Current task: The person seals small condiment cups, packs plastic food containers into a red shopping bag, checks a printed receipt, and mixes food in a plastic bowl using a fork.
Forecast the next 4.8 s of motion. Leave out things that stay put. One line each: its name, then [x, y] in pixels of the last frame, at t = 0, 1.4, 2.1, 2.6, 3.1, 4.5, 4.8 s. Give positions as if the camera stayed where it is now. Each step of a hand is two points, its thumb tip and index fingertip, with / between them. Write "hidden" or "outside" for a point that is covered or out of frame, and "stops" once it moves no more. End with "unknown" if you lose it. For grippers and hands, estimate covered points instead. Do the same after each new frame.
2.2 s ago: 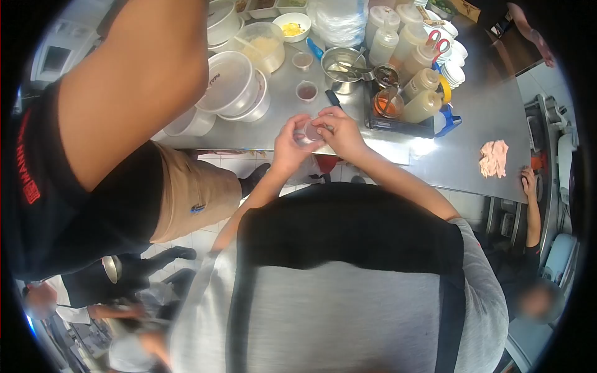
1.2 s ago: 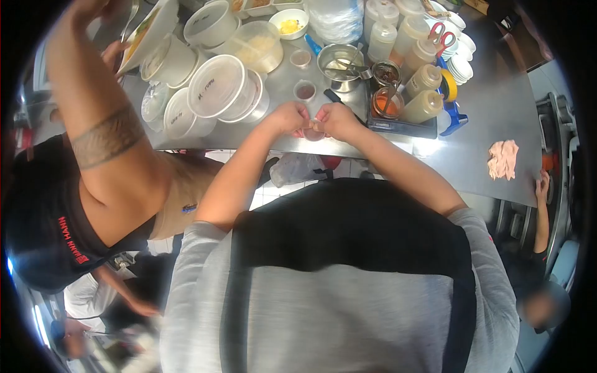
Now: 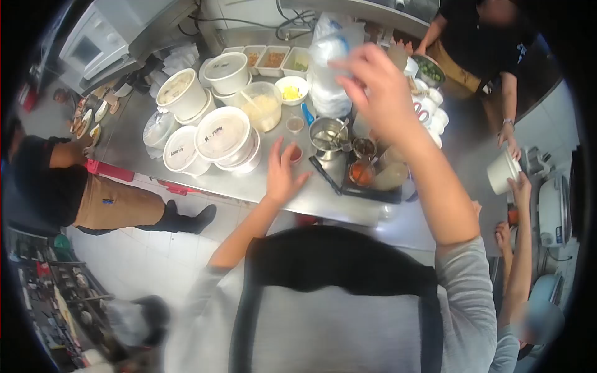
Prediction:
small clear plastic bag: hidden [278, 140] [240, 195] [235, 196] [260, 194] [270, 198] [260, 194]
left hand: [307, 170]/[294, 144] [215, 205]/[177, 189] [219, 194]/[211, 186] [227, 182]/[224, 169] [230, 217]/[232, 189] [250, 222]/[258, 214] [255, 211]/[263, 201]
right hand: [341, 82]/[337, 67] [422, 58]/[394, 44] [269, 181]/[264, 173] [255, 185]/[248, 184] [294, 182]/[280, 162] [297, 211]/[287, 192] [263, 220]/[257, 213]

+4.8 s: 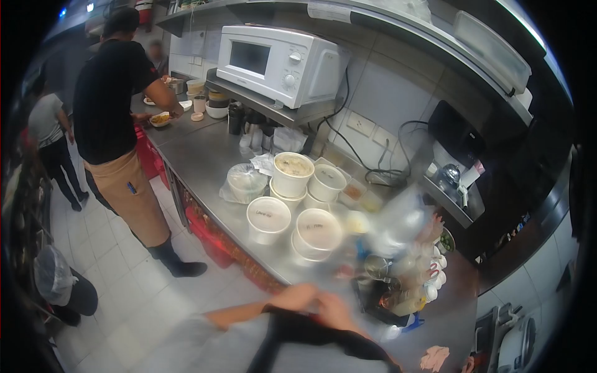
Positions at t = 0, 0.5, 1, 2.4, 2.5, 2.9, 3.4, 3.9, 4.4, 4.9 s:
small clear plastic bag: [322, 287] [316, 282] [311, 284] [333, 283] [340, 283] [336, 289] [336, 285] [336, 280] [334, 277] [337, 272]
left hand: [307, 297]/[315, 293] [286, 287]/[297, 276] [286, 289]/[296, 274] [329, 285]/[332, 281] [328, 285]/[331, 281] [332, 287]/[332, 284] [326, 286]/[331, 282] [331, 265]/[338, 259] [336, 296]/[336, 278] [338, 290]/[334, 283]
right hand: [318, 306]/[316, 299] [340, 290]/[347, 269] [331, 292]/[340, 285] [339, 283]/[344, 276] [346, 280]/[354, 269] [325, 300]/[331, 282] [320, 291]/[326, 279] [320, 292]/[326, 279] [328, 278]/[331, 274] [355, 268]/[358, 264]

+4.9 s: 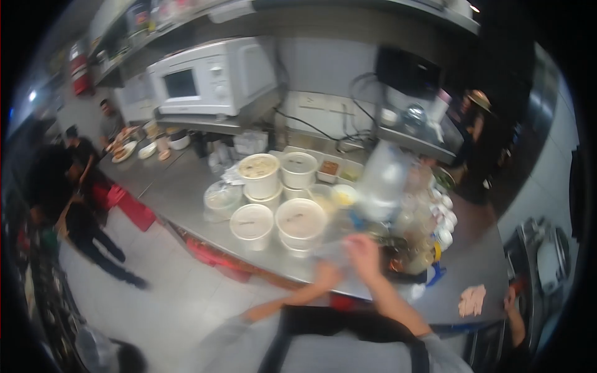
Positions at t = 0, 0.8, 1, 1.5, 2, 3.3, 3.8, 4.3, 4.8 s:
small clear plastic bag: [334, 254] [334, 253] [339, 252] [346, 248] [340, 259] [414, 275] [375, 263] [377, 274] [364, 256]
left hand: [345, 269]/[339, 264] [336, 273]/[337, 264] [343, 266]/[341, 256] [344, 265]/[339, 256] [341, 271]/[336, 262] [413, 269]/[414, 265] [373, 258]/[375, 254] [370, 267]/[376, 264] [357, 262]/[357, 259]
right hand: [344, 246]/[347, 240] [335, 257]/[328, 255] [338, 253]/[330, 255] [339, 283]/[327, 278] [342, 267]/[344, 262] [389, 255]/[382, 256] [379, 260]/[383, 257] [382, 265]/[382, 272] [364, 276]/[365, 266]

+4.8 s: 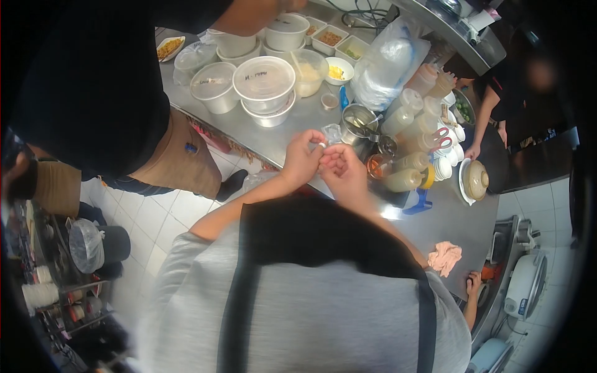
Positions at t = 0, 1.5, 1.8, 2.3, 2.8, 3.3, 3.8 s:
small clear plastic bag: [328, 140] [308, 149] [292, 142] [301, 129] [344, 199] [323, 150] [323, 161]
left hand: [319, 145]/[321, 141] [300, 153]/[300, 144] [294, 146]/[297, 132] [300, 127]/[299, 122] [336, 193]/[350, 189] [320, 156]/[318, 153] [320, 160]/[329, 154]
right hand: [320, 166]/[325, 152] [315, 145]/[324, 124] [301, 137]/[296, 130] [328, 143]/[333, 146] [319, 161]/[311, 148] [325, 163]/[327, 164] [332, 167]/[322, 166]

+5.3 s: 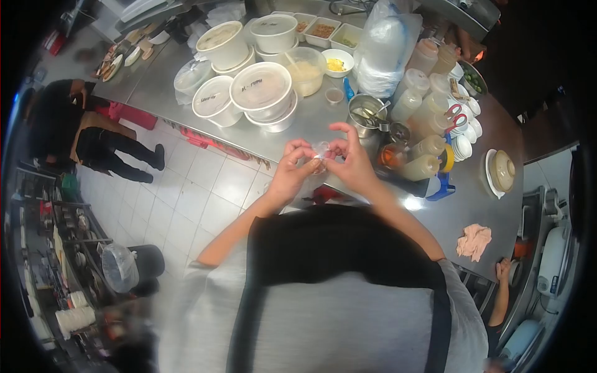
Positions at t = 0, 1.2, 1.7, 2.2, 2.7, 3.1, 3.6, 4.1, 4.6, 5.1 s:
small clear plastic bag: [320, 156] [316, 145] [316, 149] [319, 154] [315, 153] [318, 149] [320, 140] [322, 140] [326, 151] [327, 171]
left hand: [317, 161]/[318, 161] [303, 152]/[303, 142] [306, 153]/[308, 142] [303, 154]/[304, 144] [302, 153]/[304, 145] [305, 153]/[304, 146] [309, 143]/[305, 139] [312, 142]/[309, 134] [316, 151]/[319, 144] [314, 170]/[315, 167]
right hand: [326, 160]/[332, 130] [316, 145]/[323, 121] [312, 148]/[311, 125] [312, 141]/[320, 123] [308, 146]/[305, 122] [315, 142]/[315, 137] [313, 132]/[315, 137] [314, 132]/[315, 133] [318, 134]/[315, 139] [318, 156]/[316, 161]

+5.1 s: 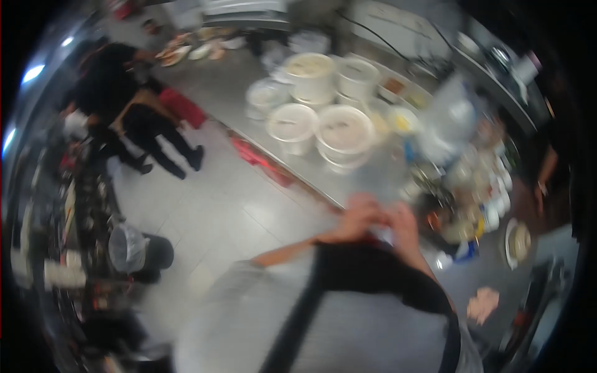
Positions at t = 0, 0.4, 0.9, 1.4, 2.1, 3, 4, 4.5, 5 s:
small clear plastic bag: [382, 222] [377, 222] [383, 188] [383, 188] [383, 188] [390, 180] [376, 187] stops
red-handled scissors: hidden hidden [499, 184] [494, 204] [411, 236] [398, 217] [395, 215] [489, 266] [501, 225]
left hand: [375, 219]/[377, 217] [382, 228]/[385, 223] [375, 193]/[385, 173] [389, 197]/[413, 200] [417, 224]/[422, 226] [399, 176]/[406, 167] [400, 182]/[404, 174] [337, 226]/[340, 225] [340, 236]/[342, 232]
right hand: [389, 209]/[385, 213] [395, 228]/[391, 229] [496, 191]/[502, 180] [500, 239]/[503, 228] [412, 251]/[405, 234] [392, 225]/[409, 216] [393, 225]/[401, 212] [495, 273]/[495, 263] [507, 219]/[506, 225]

